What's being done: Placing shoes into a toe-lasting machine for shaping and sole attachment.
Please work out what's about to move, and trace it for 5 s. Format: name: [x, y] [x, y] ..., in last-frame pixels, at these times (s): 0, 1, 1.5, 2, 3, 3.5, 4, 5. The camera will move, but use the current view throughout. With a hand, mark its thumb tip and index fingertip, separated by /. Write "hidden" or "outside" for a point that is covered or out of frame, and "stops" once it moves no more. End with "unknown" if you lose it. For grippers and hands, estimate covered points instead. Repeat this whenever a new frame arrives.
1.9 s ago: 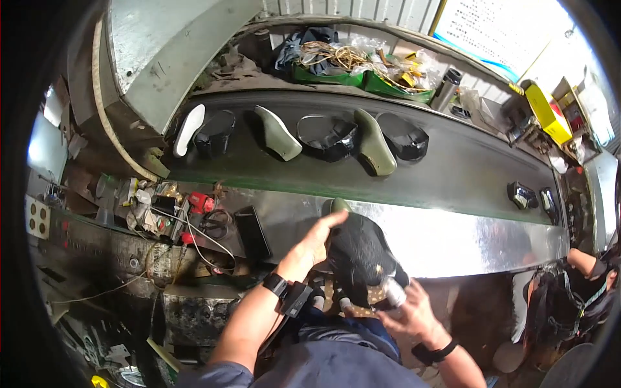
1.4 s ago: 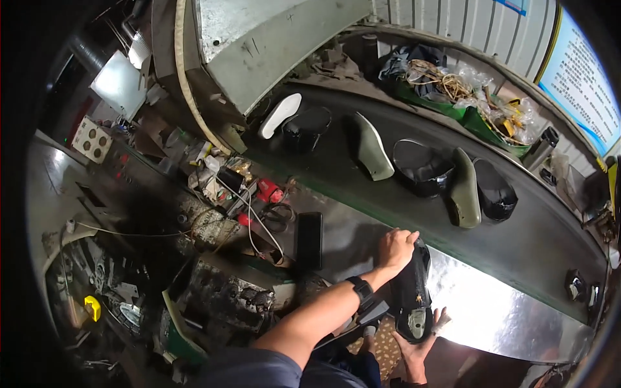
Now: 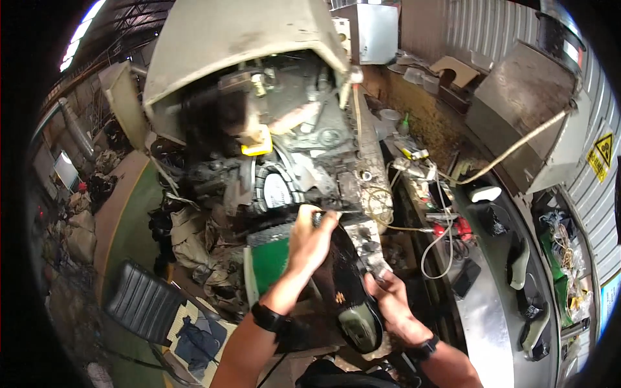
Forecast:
black shoe on green last: hidden hidden hidden hidden hidden hidden [160, 271] [468, 385]
black shoe on green last: [343, 286] [277, 205] [282, 207] [283, 210] [288, 222] [288, 222] [288, 222] hidden
left hand: [331, 215]/[320, 213] [267, 218]/[275, 221] [271, 225]/[280, 229] [270, 224]/[277, 235] [283, 299]/[282, 295] [289, 316]/[291, 299] [167, 253]/[181, 246] [399, 336]/[404, 317]
right hand: [366, 278]/[365, 273] [309, 213]/[309, 213] [311, 212]/[309, 211] [315, 213]/[312, 215] [407, 270]/[405, 273] [386, 246]/[387, 241] [246, 333]/[235, 269] outside

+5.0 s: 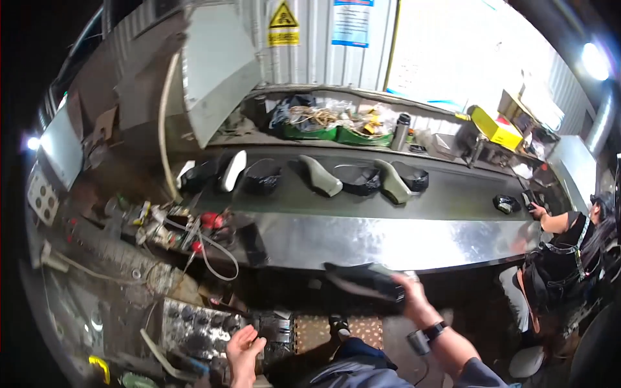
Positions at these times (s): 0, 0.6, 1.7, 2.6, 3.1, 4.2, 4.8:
black shoe on green last: [367, 283] [512, 223] stops
black shoe upper: [412, 178] [412, 178] [430, 230] [368, 263] [348, 257] [270, 277] [131, 376]
green shoe last: [393, 181] [393, 181] [397, 226] [354, 244] [359, 266] [299, 296] outside
left hand: [264, 342]/[250, 327] [292, 321]/[285, 314] [365, 254]/[364, 253] [347, 223]/[357, 234] [336, 221]/[333, 226] [230, 248]/[222, 253] outside/[129, 382]
right hand: [394, 278]/[392, 274] [432, 189]/[442, 202] [397, 255]/[413, 224] [390, 286]/[391, 281] [353, 289]/[375, 260] [284, 262]/[284, 260] [142, 366]/[143, 370]

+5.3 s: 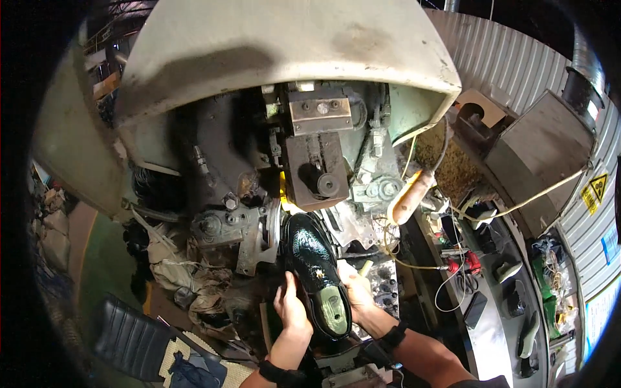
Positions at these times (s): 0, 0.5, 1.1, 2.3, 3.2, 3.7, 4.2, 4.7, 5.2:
black shoe on green last: hidden hidden hidden hidden outside [494, 379] hidden hidden hidden
black shoe upper: [528, 367] [528, 367] [528, 367] [528, 367] [528, 367] [528, 367] [528, 367] [545, 365] [544, 366]
green shoe last: [530, 336] [530, 336] [530, 336] [530, 336] [530, 336] [530, 336] [530, 336] [530, 336] [542, 352]
left hand: [289, 272]/[301, 272] [288, 278]/[298, 281] [291, 278]/[312, 267] [307, 344]/[297, 337] [292, 323]/[304, 310] [452, 351]/[447, 350] [455, 363]/[457, 356] [439, 370]/[436, 364] [459, 363]/[456, 359]
right hand: [338, 270]/[334, 268] [338, 270]/[328, 269] [344, 270]/[326, 265] [399, 291]/[397, 290] outside/[433, 368] [489, 386]/[490, 382] unknown

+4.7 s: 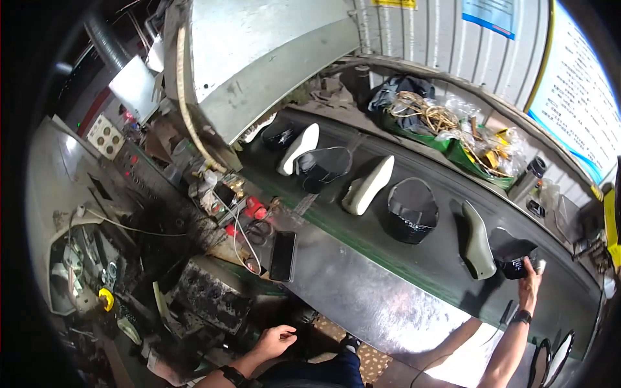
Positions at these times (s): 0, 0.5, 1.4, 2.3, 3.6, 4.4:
black shoe upper: [514, 254] [517, 256] [430, 363] [348, 348] [378, 311] [342, 300]
green shoe last: [477, 242] [484, 248] [380, 307] [358, 338] [373, 339] [351, 332]
left hand: [295, 338]/[294, 331] [312, 325]/[312, 319] [399, 329]/[386, 303] [349, 325]/[360, 338] [395, 262]/[386, 260] [346, 258]/[339, 255]
right hand: [529, 257]/[533, 256] [480, 282]/[499, 263] outside/[452, 377] outside/[357, 384] [350, 352]/[401, 338] [351, 348]/[385, 319]

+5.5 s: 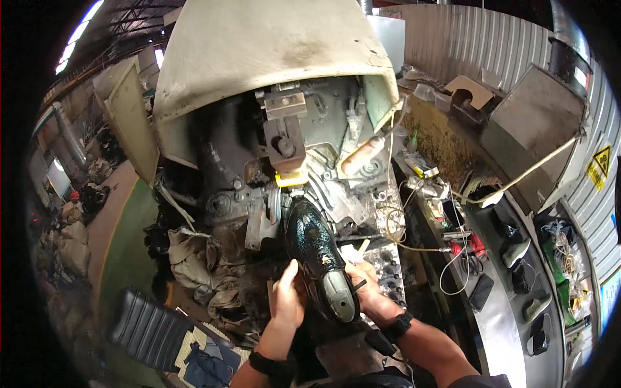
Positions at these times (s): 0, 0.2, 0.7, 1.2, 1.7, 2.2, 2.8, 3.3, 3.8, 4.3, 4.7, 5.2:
black shoe upper: hidden hidden hidden hidden hidden hidden hidden hidden hidden hidden [215, 335] [428, 340]
green shoe last: hidden hidden hidden hidden hidden hidden hidden hidden hidden hidden [257, 354] [440, 359]
black shoe upper: [314, 247] [307, 237] [312, 237] [314, 240] [309, 233] [308, 238] [312, 236] [318, 244] [318, 244] [318, 244] [318, 244] hidden
green shoe last: [337, 293] [324, 273] [330, 270] [330, 276] [323, 269] [325, 274] [329, 275] [332, 275] [332, 275] [332, 275] [332, 275] hidden
left hand: [292, 262]/[310, 258] [291, 252]/[303, 254] [292, 255]/[304, 257] [292, 259]/[303, 256] [291, 252]/[302, 251] [289, 257]/[300, 265] [293, 260]/[306, 259] [313, 350]/[308, 347] [330, 317]/[320, 309] [336, 347]/[329, 326] [184, 308]/[186, 300] [347, 263]/[359, 262]
right hand: [340, 263]/[336, 260] [335, 247]/[333, 243] [338, 243]/[336, 241] [338, 251]/[334, 249] [338, 247]/[337, 245] [337, 245]/[337, 246] [341, 246]/[341, 250] [396, 273]/[399, 274] [412, 268]/[417, 265] [407, 259]/[405, 262] [336, 359]/[327, 328] [401, 385]/[449, 328]

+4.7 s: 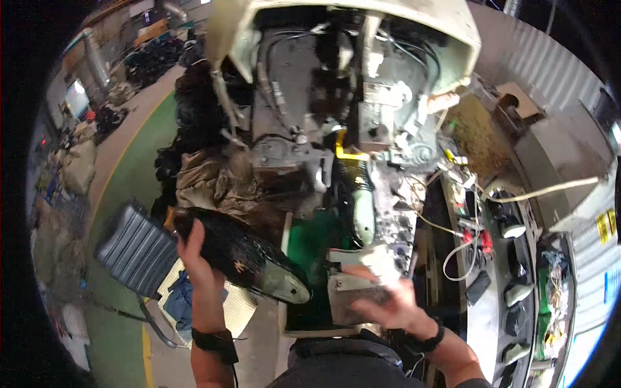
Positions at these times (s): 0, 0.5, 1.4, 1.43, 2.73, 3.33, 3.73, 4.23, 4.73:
black shoe upper: [233, 252] [471, 284] outside stops
green shoe last: [277, 281] [473, 311] outside stops
black shoe upper: [506, 374] [506, 374] [506, 374] [506, 374] outside outside [456, 354] [447, 356] [455, 346]
green shoe last: [516, 354] [516, 354] [516, 354] [516, 354] [479, 364] [463, 357] [449, 371] stops
left hand: [196, 221]/[199, 213] [394, 201]/[402, 205] [461, 344]/[467, 335] [460, 344]/[467, 335] [478, 368]/[473, 370] [481, 357]/[484, 344] [494, 338]/[492, 334] [483, 350]/[484, 334] [496, 328]/[491, 324]
right hand: [354, 304]/[357, 267] [418, 343]/[477, 288] outside outside [475, 379]/[489, 385] outside [446, 374]/[464, 376] [444, 376]/[465, 375] [483, 364]/[476, 363]

